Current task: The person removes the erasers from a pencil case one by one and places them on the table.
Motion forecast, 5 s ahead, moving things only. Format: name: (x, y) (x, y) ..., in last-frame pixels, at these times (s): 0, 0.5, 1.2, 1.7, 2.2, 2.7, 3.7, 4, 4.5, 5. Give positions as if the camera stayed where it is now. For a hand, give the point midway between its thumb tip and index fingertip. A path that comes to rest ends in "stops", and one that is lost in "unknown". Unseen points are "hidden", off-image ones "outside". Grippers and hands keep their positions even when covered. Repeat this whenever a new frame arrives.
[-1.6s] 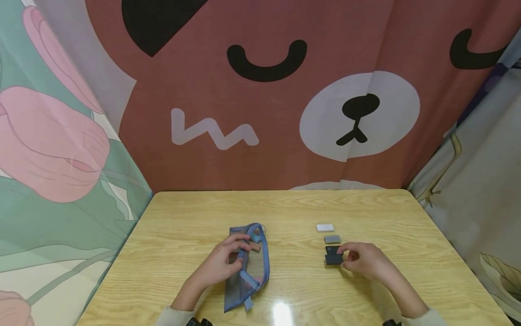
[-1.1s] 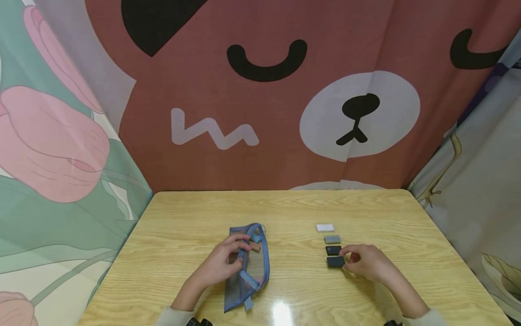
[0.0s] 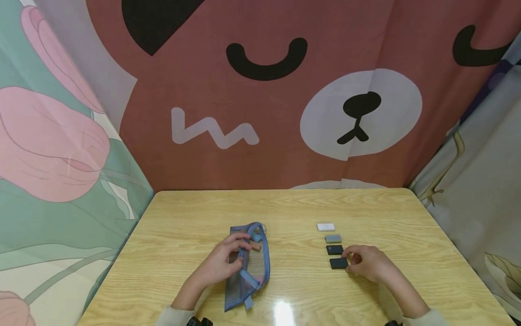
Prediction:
right hand: (348, 265) (347, 263) (343, 258) (334, 254) (328, 251) (321, 250) (302, 247) (295, 247) (284, 249) (275, 250)

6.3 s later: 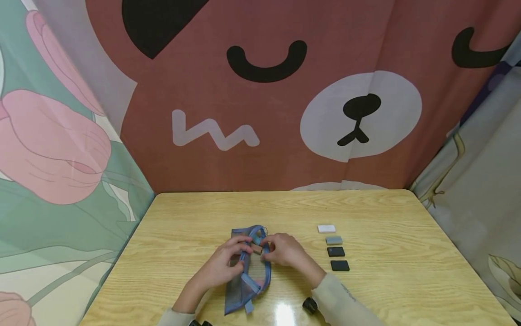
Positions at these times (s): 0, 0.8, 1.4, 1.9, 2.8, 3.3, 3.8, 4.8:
orange eraser: (257, 249) (257, 249) (257, 248) (257, 249) (260, 249) (267, 249) (276, 244) (302, 237)
right hand: (262, 254) (261, 254) (261, 254) (263, 254) (269, 252) (274, 252) (283, 247) (311, 241)

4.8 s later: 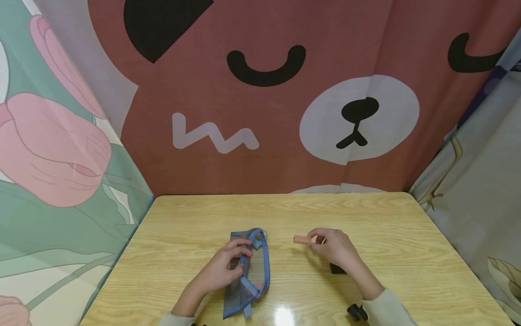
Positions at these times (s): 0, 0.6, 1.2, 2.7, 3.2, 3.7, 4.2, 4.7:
orange eraser: (302, 239) (321, 236) (339, 234) (349, 230) stops
right hand: (311, 243) (329, 240) (347, 237) (359, 231) (360, 230) (353, 225) (346, 226) (335, 230)

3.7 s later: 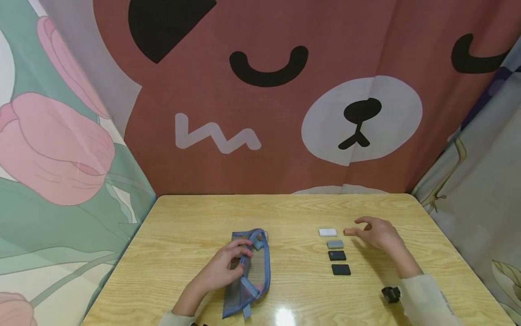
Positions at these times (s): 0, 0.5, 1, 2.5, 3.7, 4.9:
right hand: (355, 226) (348, 227) (337, 231) (304, 241) (274, 249) (259, 248)

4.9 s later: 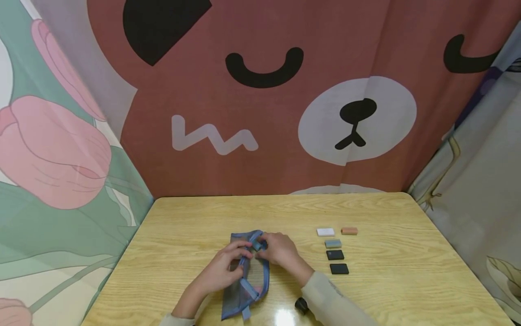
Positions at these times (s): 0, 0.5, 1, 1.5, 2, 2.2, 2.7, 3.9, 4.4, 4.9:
light blue eraser: (256, 246) (257, 246) (256, 248) (259, 249) (264, 249) (265, 249) (272, 248) (287, 245) (297, 243) (305, 240)
right hand: (258, 249) (259, 250) (262, 251) (267, 252) (271, 253) (273, 252) (279, 250) (293, 247) (304, 245) (312, 243)

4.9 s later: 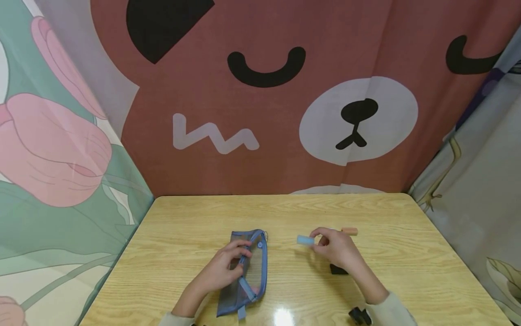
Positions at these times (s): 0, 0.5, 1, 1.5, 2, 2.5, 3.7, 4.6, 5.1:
light blue eraser: (305, 240) (314, 239) (327, 238) (343, 239) (351, 240) stops
right hand: (313, 243) (321, 243) (335, 242) (347, 239) (359, 242) (361, 243) (362, 242) (354, 236) (346, 239)

